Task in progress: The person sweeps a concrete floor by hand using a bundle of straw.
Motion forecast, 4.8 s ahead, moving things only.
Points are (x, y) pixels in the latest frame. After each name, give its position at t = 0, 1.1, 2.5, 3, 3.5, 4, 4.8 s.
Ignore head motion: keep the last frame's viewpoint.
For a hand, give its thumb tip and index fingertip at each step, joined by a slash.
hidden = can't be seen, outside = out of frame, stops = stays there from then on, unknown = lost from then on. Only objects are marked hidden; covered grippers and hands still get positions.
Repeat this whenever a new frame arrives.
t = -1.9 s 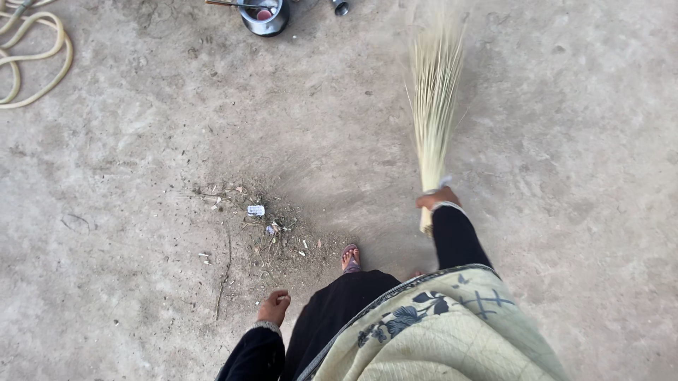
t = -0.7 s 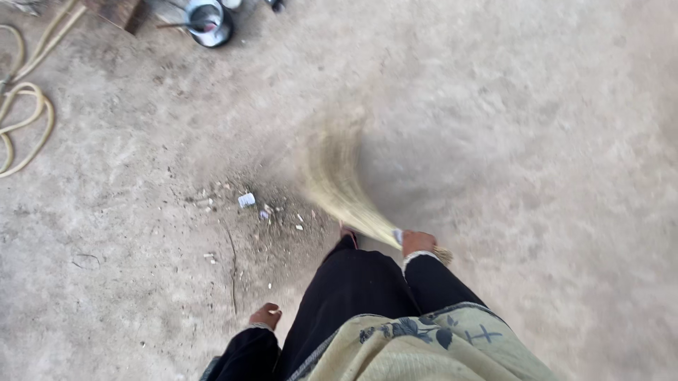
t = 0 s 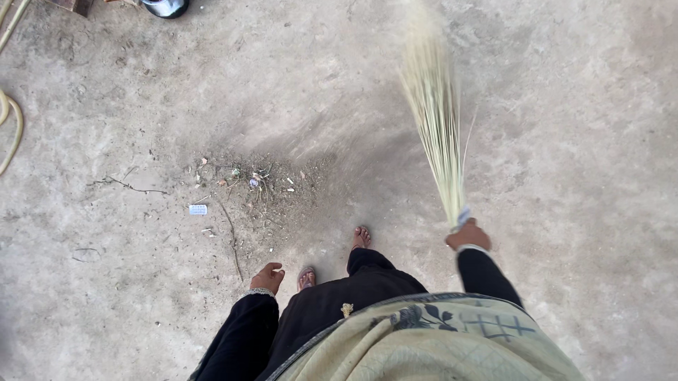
straw hand broom: (441, 135) (442, 255) (307, 377) outside outside outside outside
left hand: (288, 265)/(283, 258) (208, 335)/(206, 324) outside outside outside outside outside
right hand: (451, 238)/(470, 224) (416, 333)/(441, 327) outside outside outside outside outside

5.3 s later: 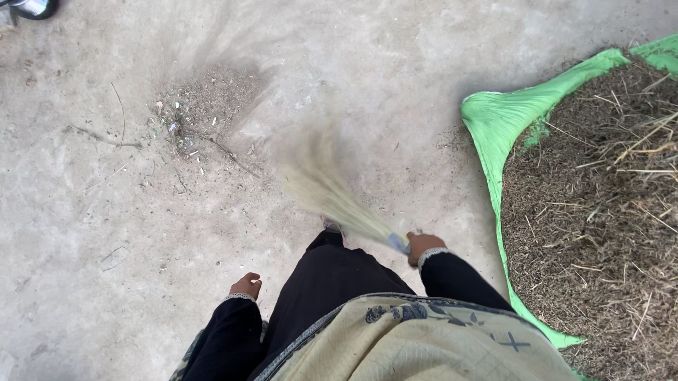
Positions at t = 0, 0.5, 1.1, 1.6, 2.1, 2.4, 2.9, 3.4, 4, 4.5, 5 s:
straw hand broom: (344, 206) (318, 149) (397, 254) (269, 183) (392, 370) outside (242, 303) (385, 283) (266, 335) (405, 361) outside
left hand: (265, 277)/(261, 272) (268, 299)/(265, 291) (196, 313)/(197, 305) (163, 314)/(165, 306) (159, 302)/(163, 292) (171, 295)/(174, 285) (170, 338)/(170, 328) (221, 338)/(223, 328) (232, 367)/(232, 355) (242, 346)/(244, 333) (213, 342)/(217, 328)
right hand: (414, 261)/(416, 240) (361, 249)/(381, 226) (355, 208)/(347, 205) (251, 233)/(251, 227) (379, 307)/(375, 301) (392, 296)/(387, 286) (288, 374)/(292, 338) outside outside outside outside

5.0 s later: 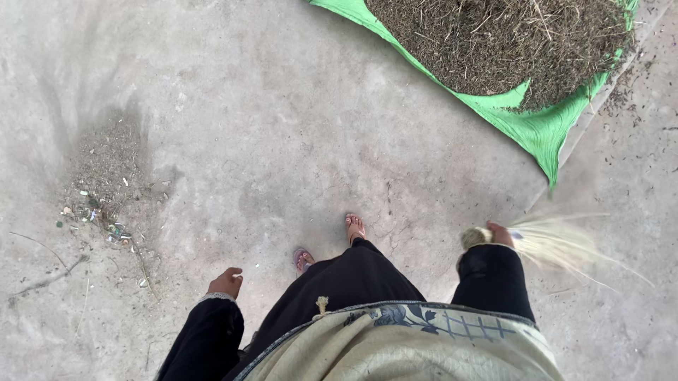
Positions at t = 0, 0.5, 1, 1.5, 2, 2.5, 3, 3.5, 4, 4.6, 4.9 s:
straw hand broom: (535, 239) (337, 262) (347, 210) outside (446, 246) (338, 269) (331, 261) (249, 270) (225, 279) (224, 194) (203, 203)
left hand: (247, 273)/(245, 265) (222, 306)/(220, 300) (248, 300)/(246, 293) (283, 283)/(280, 274) (286, 338)/(281, 330) (301, 368)/(296, 359) (247, 369)/(243, 362) (207, 365)/(204, 358) outside (188, 378)/(187, 372) (169, 360)/(168, 355)
right hand: (479, 215)/(492, 223) (430, 309)/(411, 281) (446, 328)/(455, 296) (518, 363)/(506, 372) (462, 342)/(474, 316) (458, 309)/(444, 276) (403, 302)/(391, 279) (364, 266)/(341, 242) (293, 293)/(290, 278) (318, 228)/(312, 203) (269, 222)/(265, 202)

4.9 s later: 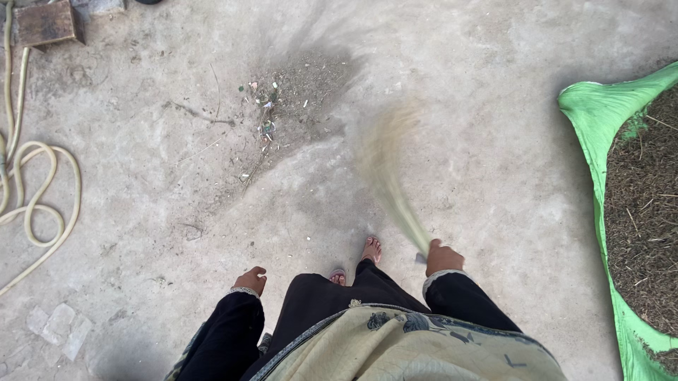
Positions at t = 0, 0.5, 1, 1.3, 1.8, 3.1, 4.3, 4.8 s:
straw hand broom: (394, 196) (395, 175) (389, 154) (320, 185) (441, 67) (256, 160) (268, 145) (353, 70)
left hand: (267, 274)/(266, 268) (295, 246)/(292, 240) (286, 253)/(283, 249) (266, 225)/(263, 222) (254, 170)/(253, 168) (218, 197)/(218, 196) (231, 185)/(230, 183) (234, 184)/(233, 182)
right hand: (429, 259)/(439, 242) (500, 245)/(497, 224) (433, 188)/(436, 179) (411, 198)/(392, 181) (465, 148)/(488, 130) (320, 148)/(310, 142) (367, 154)/(356, 142) (376, 128)/(385, 120)

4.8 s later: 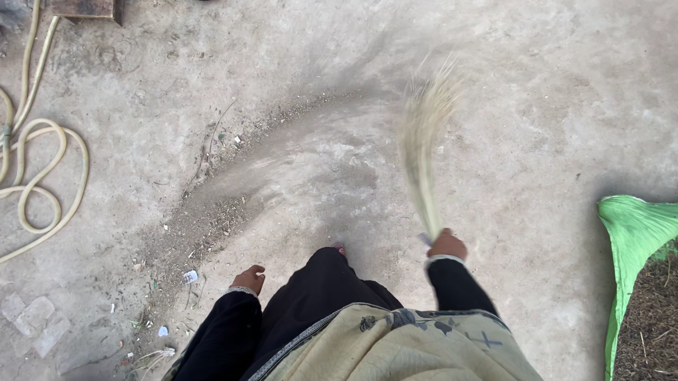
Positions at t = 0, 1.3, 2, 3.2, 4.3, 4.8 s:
straw hand broom: (422, 175) (371, 164) (455, 73) (363, 82) (376, 37) (336, 58)
left hand: (268, 271)/(266, 264) (275, 241)/(271, 237) (304, 205)/(299, 202) (252, 170)/(250, 168) (218, 151)/(216, 152) (252, 115)/(249, 115)
right hand: (433, 247)/(445, 239) (425, 189)/(425, 174) (496, 154)/(510, 137) (398, 136)/(404, 125) (391, 97)/(408, 85) (437, 88)/(430, 72)

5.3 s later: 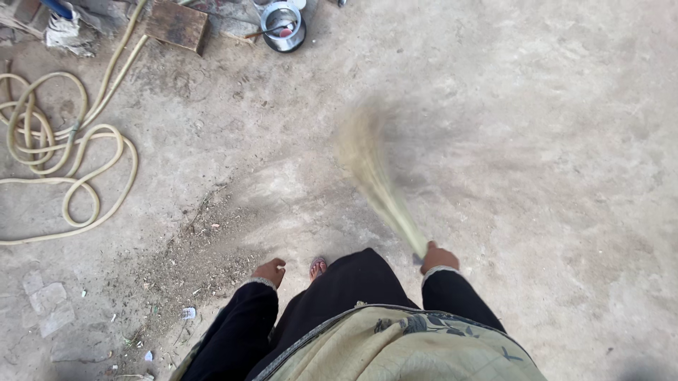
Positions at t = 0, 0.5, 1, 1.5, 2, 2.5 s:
straw hand broom: (387, 196) (301, 180) (327, 213) (306, 197) stops
left hand: (288, 266)/(286, 259) (302, 258)/(300, 250) (318, 251)/(314, 241) (296, 223)/(287, 207) (242, 174)/(213, 142) (244, 155)/(226, 128)
right hand: (425, 267)/(431, 249) (345, 226)/(341, 228) (341, 248)/(337, 258) (335, 214)/(349, 194) (264, 167)/(278, 120) (258, 161)/(277, 122)

